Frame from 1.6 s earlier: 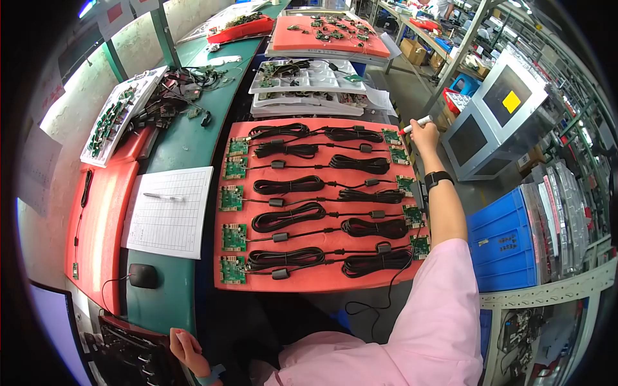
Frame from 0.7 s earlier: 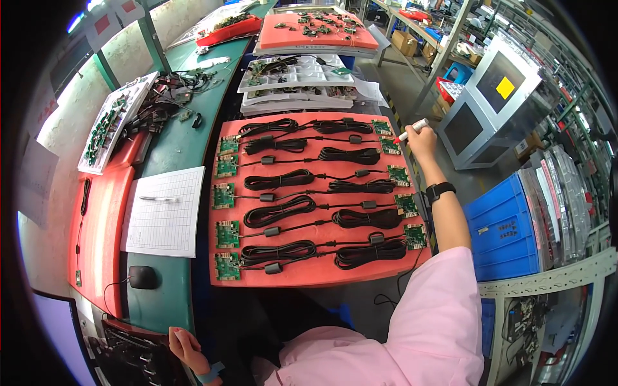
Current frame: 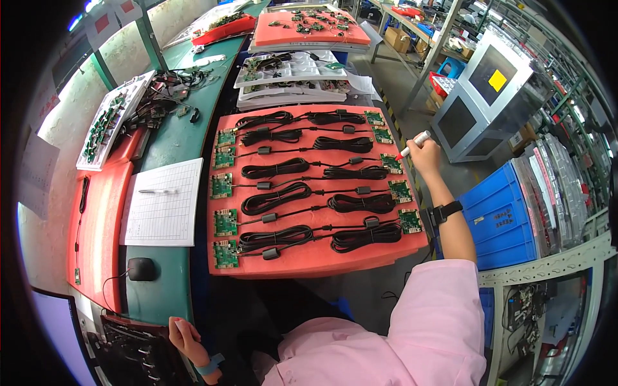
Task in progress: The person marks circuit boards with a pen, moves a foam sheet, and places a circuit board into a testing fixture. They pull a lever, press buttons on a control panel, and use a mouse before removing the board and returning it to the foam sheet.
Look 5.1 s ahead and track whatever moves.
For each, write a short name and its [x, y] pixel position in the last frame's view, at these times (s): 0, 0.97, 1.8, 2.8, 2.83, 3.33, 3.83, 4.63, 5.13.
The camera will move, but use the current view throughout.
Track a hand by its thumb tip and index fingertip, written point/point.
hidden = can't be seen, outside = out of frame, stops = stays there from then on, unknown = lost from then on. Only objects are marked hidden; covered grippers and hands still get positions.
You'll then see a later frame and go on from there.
white marker pen with red tip: [413, 146] [440, 204] [266, 335] [130, 280] [128, 279] [137, 297] stops
right hand: [411, 140]/[415, 143] [437, 196]/[440, 201] [253, 346]/[256, 339] [136, 290]/[131, 284] [136, 288]/[131, 283] [144, 298]/[133, 297] [200, 320]/[191, 319] outside/[121, 374] [440, 139]/[410, 112]

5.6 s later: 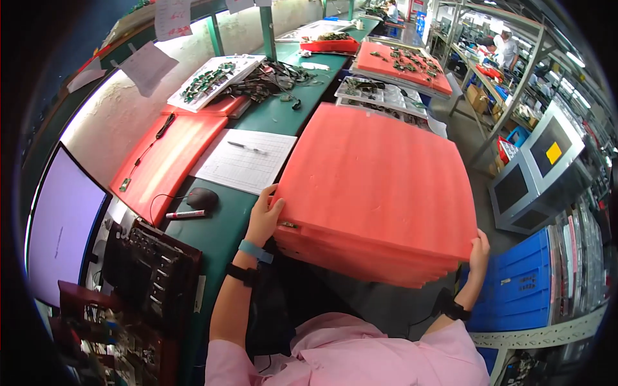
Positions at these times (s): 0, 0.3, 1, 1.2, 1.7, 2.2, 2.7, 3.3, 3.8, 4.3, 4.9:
large red foam sheet: [377, 179] [373, 176] [368, 177] [335, 188] [166, 378] stops
green circuit board with bundled black cable: outside outside outside outside outside outside outside outside outside outside [157, 381]
left hand: [284, 203]/[280, 185] [279, 204]/[276, 190] [270, 205]/[268, 187] [280, 205]/[275, 190] [271, 218]/[263, 201] outside outside outside outside outside outside/[161, 384]
right hand: [478, 238]/[477, 229] [483, 234]/[484, 224] [468, 237]/[472, 224] [470, 240]/[472, 226] [447, 213]/[449, 202] [226, 278]/[222, 280] [208, 313]/[206, 316] [187, 347]/[183, 351] outside outside [131, 358]/[120, 357]

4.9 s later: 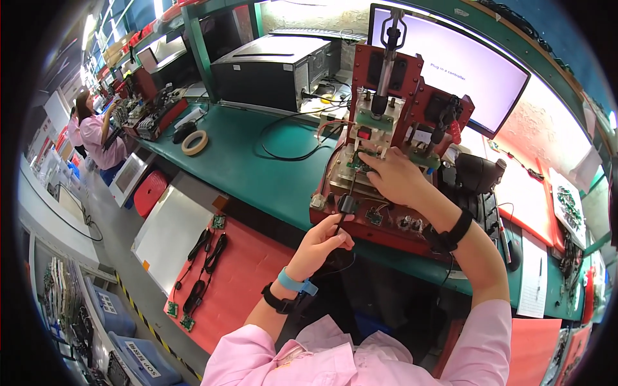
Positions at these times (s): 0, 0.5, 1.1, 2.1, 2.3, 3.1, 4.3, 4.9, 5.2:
green circuit board with bundled black cable: [347, 204] [338, 216] [329, 222] [341, 204] [347, 218] [334, 215] [325, 211] [323, 204] [323, 205]
toggle clamp lever with large red handle: [398, 12] [398, 12] [408, 1] [381, 72] [389, 73] [381, 70] [378, 65] stops
left hand: [344, 235]/[353, 215] [350, 244]/[356, 235] [335, 278]/[341, 254] [280, 230]/[281, 228] [274, 224]/[275, 218] [310, 233]/[308, 217] [304, 224]/[307, 205] [316, 196]/[319, 186] [330, 193]/[328, 187]
right hand: [373, 172]/[365, 152] [378, 186]/[366, 163] [409, 12]/outside [368, 88]/[356, 89] [373, 90]/[362, 91] [358, 93]/[347, 92] [336, 197]/[340, 194] [335, 197]/[337, 193] [336, 197]/[336, 190]

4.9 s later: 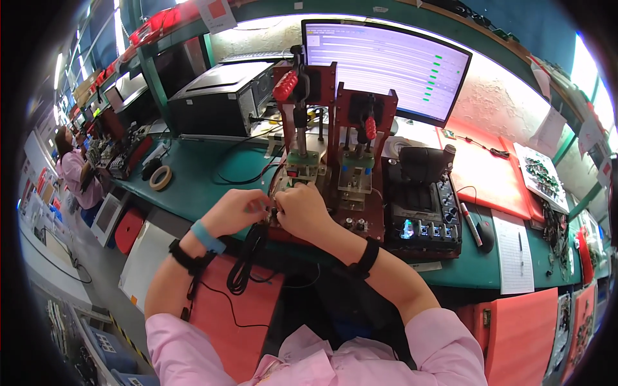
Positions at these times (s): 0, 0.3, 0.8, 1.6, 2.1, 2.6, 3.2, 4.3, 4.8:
green circuit board with bundled black cable: [266, 220] [266, 221] [262, 228] [264, 226] [262, 232] [276, 223] [277, 223] [276, 218] [279, 217]
left hand: [264, 213]/[266, 204] [278, 209]/[276, 203] [272, 208]/[268, 200] [275, 202]/[273, 195] [276, 209]/[272, 205] [276, 236]/[273, 210] [280, 240]/[285, 229] [281, 244]/[287, 229] [282, 241]/[289, 226]
right hand: [284, 212]/[285, 208] [284, 212]/[284, 206] [282, 214]/[278, 204] [284, 212]/[281, 200] [287, 213]/[288, 209] [297, 211]/[295, 207] [311, 232]/[306, 222] [316, 221]/[316, 216] [317, 227]/[315, 221]

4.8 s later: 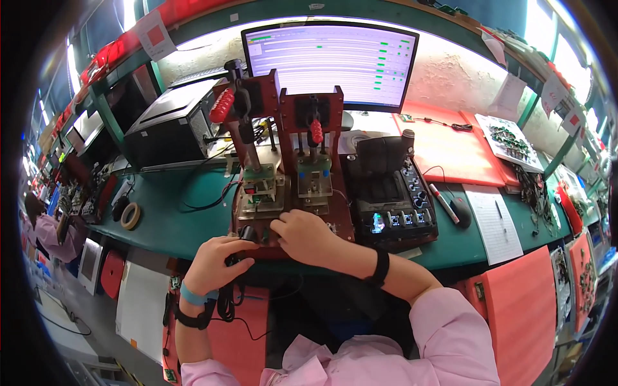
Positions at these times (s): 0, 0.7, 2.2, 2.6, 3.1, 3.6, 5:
right hand: [284, 239]/[281, 233] [311, 260]/[296, 241] [319, 227]/[317, 225] [326, 226]/[322, 222] [332, 227]/[327, 220] [354, 218]/[351, 212] [375, 220]/[376, 215]

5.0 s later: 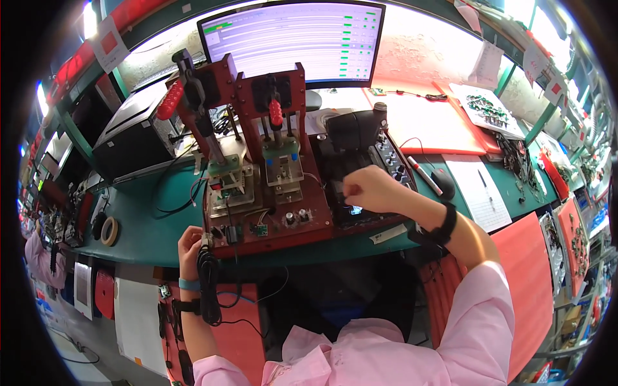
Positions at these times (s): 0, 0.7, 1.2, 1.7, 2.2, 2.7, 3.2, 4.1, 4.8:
right hand: [355, 201]/[355, 195] [391, 192]/[387, 191] [404, 189]/[400, 185] [400, 176]/[398, 173] [401, 172]/[401, 172] [403, 169]/[403, 165] [399, 167]/[400, 165] [392, 152]/[393, 152] [384, 140]/[384, 140]

